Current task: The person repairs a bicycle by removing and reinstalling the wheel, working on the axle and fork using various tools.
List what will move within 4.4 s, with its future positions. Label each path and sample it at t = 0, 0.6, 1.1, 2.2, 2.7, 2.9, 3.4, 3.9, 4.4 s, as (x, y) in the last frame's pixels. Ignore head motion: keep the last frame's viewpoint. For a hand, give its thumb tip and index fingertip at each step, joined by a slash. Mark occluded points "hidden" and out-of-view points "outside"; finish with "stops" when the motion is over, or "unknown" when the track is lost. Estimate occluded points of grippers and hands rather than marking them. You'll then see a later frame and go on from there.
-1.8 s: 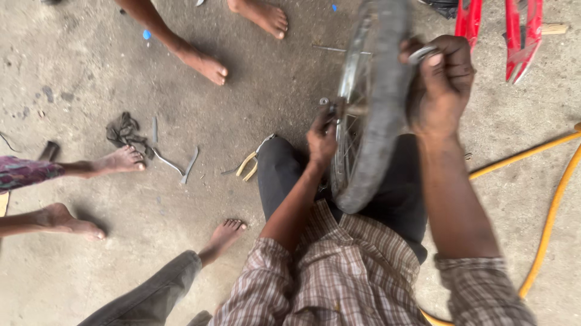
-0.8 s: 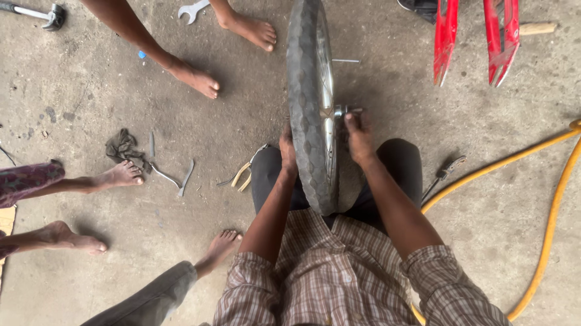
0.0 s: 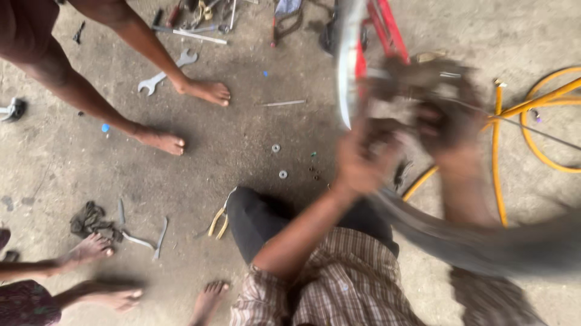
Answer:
bicycle wheel: (436, 100) (465, 173) (432, 151) (437, 148) (426, 152) (429, 152) (429, 150) (429, 153) (430, 157)
left hand: (395, 141)/(375, 103) (399, 189)/(402, 178) (382, 164)/(381, 157) (386, 158)/(385, 153) (384, 160)/(384, 156) (383, 158)/(383, 154) (384, 157)/(384, 153) (384, 159)/(384, 156) (385, 163)/(385, 160)
right hand: (454, 84)/(443, 95) (469, 172)/(446, 171) (438, 154)/(426, 151) (443, 154)/(442, 150) (442, 155)/(441, 151) (441, 153)/(438, 151) (441, 154)/(442, 152) (440, 156)/(440, 153) (444, 163)/(439, 163)

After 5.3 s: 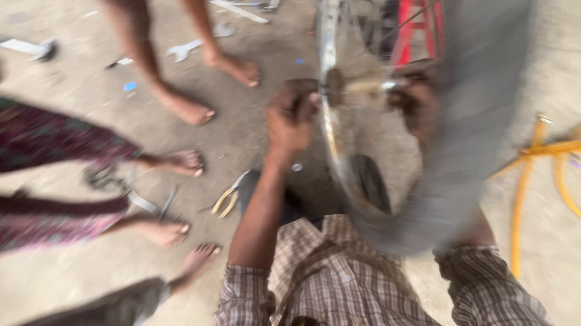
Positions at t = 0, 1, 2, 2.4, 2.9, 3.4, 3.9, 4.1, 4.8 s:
bicycle wheel: (399, 91) (237, 112) (209, 79) (191, 58) (158, 50) (173, 45) (190, 31) (197, 40) (262, 134)
orange-handled adjustable pliers: hidden hidden hidden hidden hidden hidden (276, 58) (271, 128) (347, 186)
offset ring wrench: hidden hidden hidden hidden (211, 2) (252, 26) (292, 47) (293, 115) (293, 115)
left hand: (314, 95)/(317, 88) (212, 106)/(185, 78) unknown
right hand: (422, 68)/(419, 65) (260, 107)/(260, 111) (403, 244)/(403, 247) (340, 115)/(342, 114) (226, 18)/(224, 6) unknown

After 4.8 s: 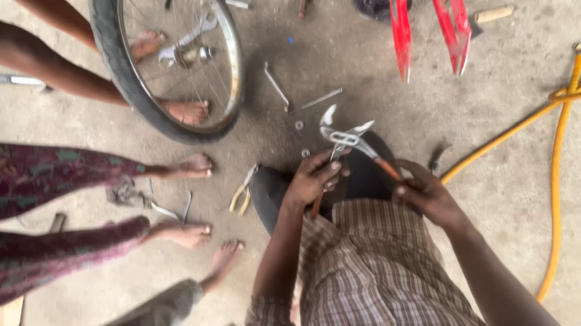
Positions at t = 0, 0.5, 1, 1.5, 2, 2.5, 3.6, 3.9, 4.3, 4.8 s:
orange-handled adjustable pliers: (348, 147) (482, 170) (498, 190) (480, 149) (461, 132) (458, 123) (458, 126) (457, 124) (459, 127) (464, 133)
left hand: (334, 161)/(342, 149) (451, 209)/(461, 178) (426, 130)/(415, 125) (469, 122)/(471, 116) (446, 114)/(450, 109) (439, 109)/(445, 102) (437, 111)/(448, 106) (437, 110)/(449, 106) (441, 110)/(450, 104) (476, 117)/(487, 122)
right hand: (397, 180)/(395, 166) (450, 203)/(445, 173) (505, 203)/(490, 206) (509, 181)/(482, 168) (490, 150)/(461, 146) (485, 141)/(460, 140) (488, 142)/(466, 142) (481, 145)/(456, 148) (481, 142)/(463, 152) (484, 135)/(483, 138)

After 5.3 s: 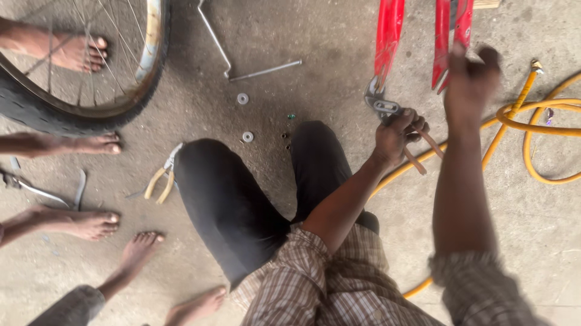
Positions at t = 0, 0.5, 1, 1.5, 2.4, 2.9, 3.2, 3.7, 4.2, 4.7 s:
red bicycle frame: (422, 38) (412, 31) (408, 33) (426, 21) (398, 10) (381, 22) (384, 25) (390, 27) (389, 19) (398, 9)
orange-handled adjustable pliers: (398, 125) (383, 131) (374, 132) (376, 149) (506, 189) (501, 189) (400, 148) (339, 142) (341, 184) (392, 119)
left hand: (411, 112)/(414, 124) (401, 116)/(401, 128) (392, 122)/(393, 131) (381, 142)/(389, 148) outside outside outside outside (379, 40)/outside (373, 38)/outside
right hand: (460, 52)/(470, 53) (436, 32)/(442, 53) (428, 40)/(437, 51) (391, 170)/(376, 149) (472, 173)/(479, 163) (471, 167)/(486, 161) (389, 161)/(393, 168) (320, 177)/(317, 169) (357, 183)/(354, 166) (375, 144)/(381, 141)

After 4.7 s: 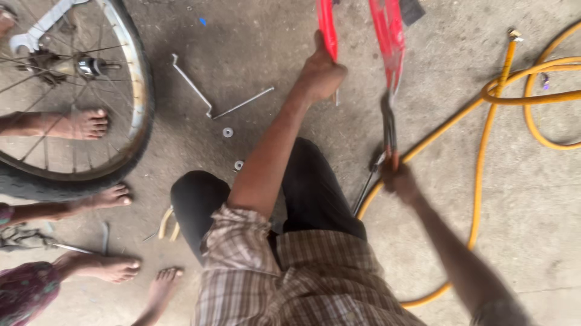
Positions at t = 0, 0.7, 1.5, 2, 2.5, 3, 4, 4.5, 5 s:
red bicycle frame: (359, 38) (354, 33) (357, 37) (269, 13) (219, 11) (203, 13) (184, 5) (185, 7) (190, 7)
orange-handled adjustable pliers: (390, 134) (384, 157) (378, 177) (372, 199) (234, 142) (204, 104) (194, 89) (196, 90) (200, 95)
left hand: (338, 68)/(314, 28) (343, 64)/(319, 42) (341, 69)/(319, 42) (245, 30)/(249, 33) (195, 17)/(183, 13) (178, 11)/(168, 7) (165, 12)/(160, 16) (166, 12)/(158, 15) (174, 18)/(154, 11)
right hand: (380, 162)/(386, 158) (368, 180)/(385, 175) (369, 186)/(373, 175) (371, 196)/(366, 183) (254, 169)/(246, 134) (213, 149)/(209, 118) (188, 123)/(192, 95) (189, 123)/(183, 106) (195, 124)/(194, 134)

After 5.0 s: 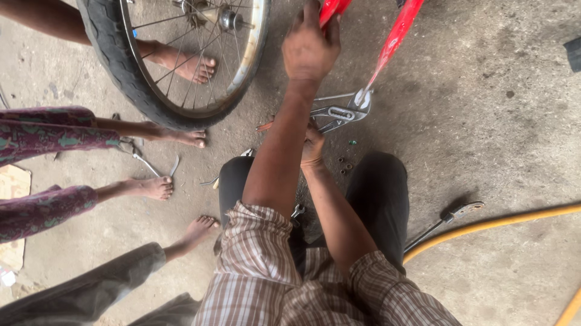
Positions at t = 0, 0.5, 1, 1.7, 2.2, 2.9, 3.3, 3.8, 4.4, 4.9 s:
bicycle wheel: (182, 34) (182, 34) (182, 34) (182, 34) (182, 34) (207, 60) (234, 48) (267, 164) (365, 175) (389, 103)
red bicycle frame: (365, 23) (380, 26) (388, 32) (393, 60) stops
orange-handled adjustable pliers: (327, 118) (336, 124) (357, 129) (431, 216) (446, 254) (433, 253) (424, 253) stops
long thin metal bolt: (338, 96) (338, 96) (338, 96) (338, 96) (338, 96) (336, 104) (231, 128) hidden hidden hidden
left hand: (334, 20)/(318, 6) (336, 21)/(314, 20) (345, 22)/(325, 13) (408, 113)/(395, 85) (264, 148)/(241, 147) (188, 118)/(142, 98) (223, 101)/(174, 74) (148, 249)/(143, 152) outside/(259, 258) (345, 117)/(350, 80)
right hand: (298, 130)/(293, 139) (303, 129)/(295, 122) (325, 141)/(313, 127) (421, 193)/(410, 193) (460, 247)/(464, 246) (347, 118)/(359, 88) (319, 183)/(321, 177) (333, 155)/(307, 152) (392, 194)/(379, 180) (405, 125)/(402, 117)

